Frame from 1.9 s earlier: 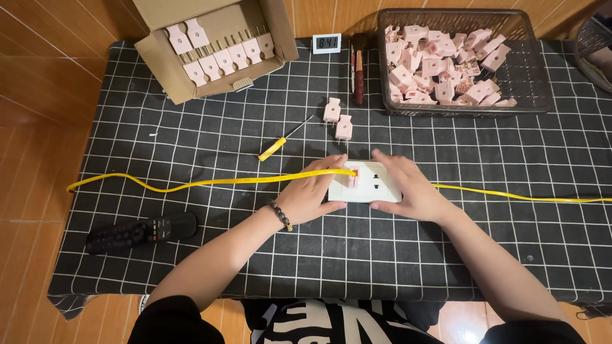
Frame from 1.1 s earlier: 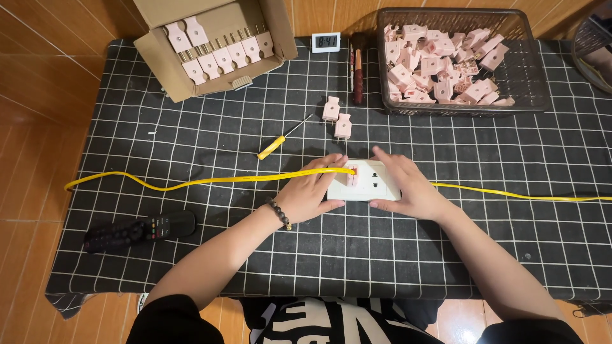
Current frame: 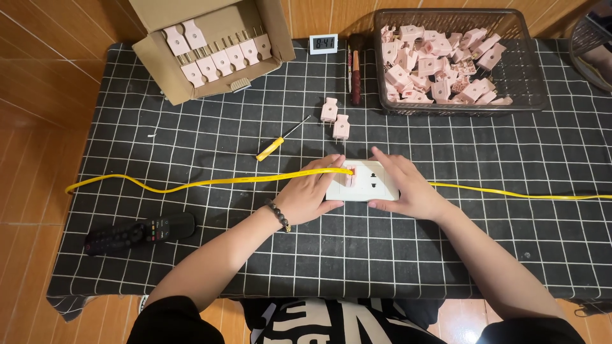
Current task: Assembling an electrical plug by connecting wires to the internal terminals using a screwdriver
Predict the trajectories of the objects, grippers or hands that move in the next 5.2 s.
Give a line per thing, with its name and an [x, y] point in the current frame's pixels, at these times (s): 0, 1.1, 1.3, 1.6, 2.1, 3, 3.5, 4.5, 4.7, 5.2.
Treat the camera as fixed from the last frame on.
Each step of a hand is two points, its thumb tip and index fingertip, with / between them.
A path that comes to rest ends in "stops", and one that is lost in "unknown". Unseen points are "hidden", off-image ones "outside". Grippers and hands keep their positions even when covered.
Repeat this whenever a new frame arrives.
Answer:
pink plug body: [350, 177] [350, 177] [350, 177] [350, 177] [350, 177] [376, 168] [379, 169] [375, 178] stops
yellow plug cable: [209, 182] [209, 182] [209, 182] [209, 182] [209, 182] [226, 187] stops
left hand: [342, 202]/[344, 165] [341, 203]/[340, 173] [343, 203]/[342, 171] [341, 203]/[339, 174] [346, 198]/[343, 162] [382, 177]/[383, 161] [381, 181]/[386, 161] [342, 204]/[344, 162] stops
right hand: [369, 206]/[370, 152] [368, 205]/[364, 162] [369, 206]/[365, 160] [369, 205]/[363, 163] [368, 205]/[368, 157] [370, 203]/[390, 139] [367, 204]/[387, 140] [381, 206]/[380, 156] [380, 207]/[377, 160] [381, 207]/[377, 160]

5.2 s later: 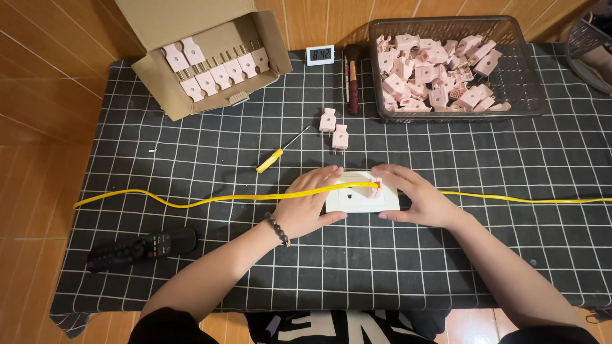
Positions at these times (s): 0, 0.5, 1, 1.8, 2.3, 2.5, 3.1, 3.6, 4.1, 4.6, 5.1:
white double socket box: [362, 193] [362, 193] [362, 193] [362, 193] [362, 193] [362, 193] [362, 193] [362, 193] [362, 193] [367, 199] [392, 173]
pink plug body: [375, 188] [375, 188] [375, 188] [375, 188] [375, 188] [375, 188] [375, 188] [375, 188] [375, 188] [375, 189] [360, 188]
left hand: [342, 215]/[344, 173] [342, 215]/[345, 172] [341, 214]/[345, 171] [341, 214]/[345, 169] [341, 214]/[345, 172] [341, 214]/[347, 173] [342, 214]/[346, 171] [341, 214]/[344, 170] [341, 214]/[343, 171] [369, 205]/[373, 170] [354, 185]/[361, 176]
right hand: [381, 217]/[375, 169] [380, 217]/[375, 165] [380, 216]/[373, 167] [378, 215]/[371, 171] [379, 216]/[371, 172] [380, 217]/[373, 171] [379, 217]/[375, 166] [380, 217]/[374, 167] [380, 218]/[377, 165] [378, 217]/[376, 172] [402, 200]/[405, 154]

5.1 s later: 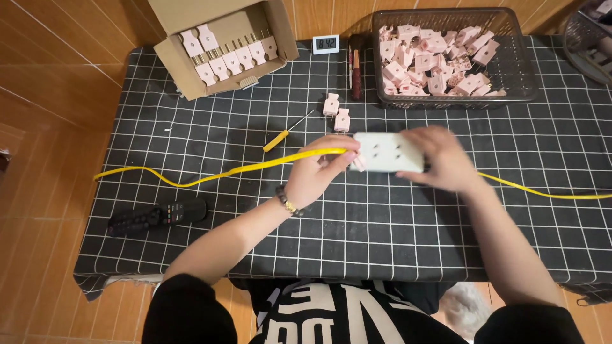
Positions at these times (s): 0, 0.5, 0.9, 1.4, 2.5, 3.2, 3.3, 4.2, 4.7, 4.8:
white double socket box: [388, 152] [421, 139] stops
pink plug body: [357, 160] [355, 152] [360, 148] [370, 139] [361, 146] [358, 146] stops
yellow plug cable: [229, 172] [228, 189] [233, 193] [227, 182] [231, 182] [229, 178] stops
yellow-handled screwdriver: [284, 134] [284, 134] [284, 134] [282, 132] [320, 159] [320, 151] [318, 150] stops
left hand: [351, 156]/[358, 147] [330, 163]/[351, 155] [348, 192]/[348, 173] [277, 139]/[276, 121] [324, 160]/[335, 155] [321, 152]/[317, 151] [318, 155]/[322, 146] [313, 150]/[317, 144] [312, 150]/[314, 148] [313, 149]/[312, 149]
right hand: [398, 178]/[402, 135] [405, 155]/[401, 153] [370, 139]/[353, 143] [360, 147]/[364, 129] [350, 154]/[357, 139] stops

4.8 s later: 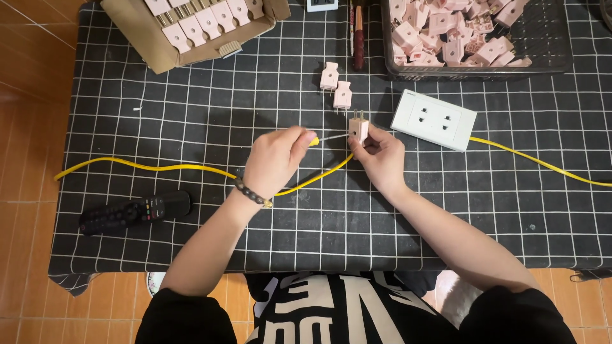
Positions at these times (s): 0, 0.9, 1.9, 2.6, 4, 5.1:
pink plug body: [358, 129] [345, 138] [359, 154] [355, 162] stops
yellow-handled screwdriver: [314, 140] hidden [291, 131] [291, 127] [303, 129] [311, 141]
brass plug pin: hidden hidden [337, 120] [349, 126] [356, 128] [354, 136]
brass plug pin: hidden hidden [344, 121] [363, 134] [370, 129] [363, 133]
left hand: [313, 138]/[312, 137] [320, 145]/[324, 121] [331, 160]/[322, 165] [281, 134]/[291, 119] [304, 135]/[306, 120] [308, 146]/[312, 138]
right hand: [351, 141]/[364, 123] [353, 140]/[341, 129] [362, 138]/[354, 129] [371, 130]/[363, 124] [373, 127]/[365, 122] [363, 132]/[359, 130]

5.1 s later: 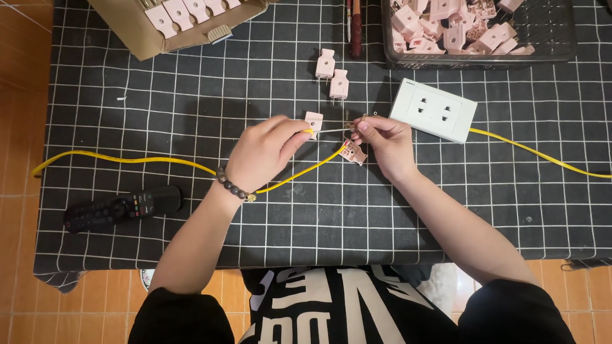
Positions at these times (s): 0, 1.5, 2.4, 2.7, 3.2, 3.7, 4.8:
yellow-handled screwdriver: [308, 132] [308, 135] [306, 133] [308, 131] [307, 129] [265, 104] [264, 108]
left hand: [305, 136]/[308, 128] [304, 129]/[304, 128] [302, 126]/[304, 128] [300, 127]/[305, 130] [307, 132]/[311, 116] [272, 109]/[270, 99] [334, 160]/[334, 155]
right hand: [361, 122]/[357, 119] [361, 121]/[357, 118] [361, 120]/[358, 116] [361, 119]/[359, 116] [363, 118]/[359, 115] [374, 115]/[367, 111] [368, 117]/[360, 114]

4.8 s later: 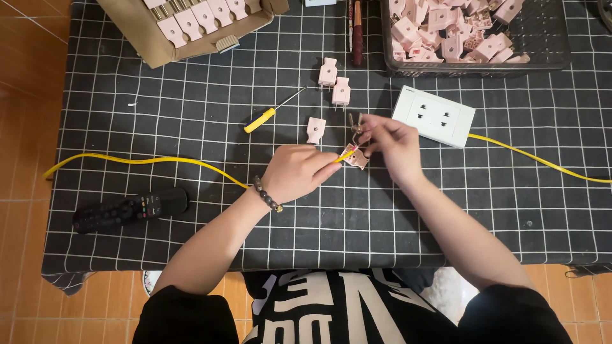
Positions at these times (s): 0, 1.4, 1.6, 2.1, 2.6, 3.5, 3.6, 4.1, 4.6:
yellow plug cable: [208, 166] [205, 163] [205, 164] [205, 161] [206, 163] [202, 176] stops
yellow-handled screwdriver: [270, 113] [307, 138] [309, 139] [310, 134] [305, 133] [268, 111] stops
brass plug pin: [361, 125] [364, 129] [364, 130] [366, 128] [364, 128] [348, 146] [347, 148] [342, 151] [349, 144]
left hand: [336, 164]/[337, 159] [307, 141]/[313, 133] [309, 141]/[315, 131] [306, 135]/[315, 120] [296, 121]/[301, 126] [338, 154]/[339, 152] [339, 154]/[339, 152] [336, 154]/[333, 154] [341, 159]/[341, 161]
right hand: [369, 123]/[362, 120] [368, 127]/[363, 127] [367, 127]/[363, 127] [371, 126]/[367, 126] [364, 128]/[361, 129] [348, 144]/[344, 144] [347, 146]/[344, 146] [343, 148]/[341, 151] [349, 145]/[346, 145]

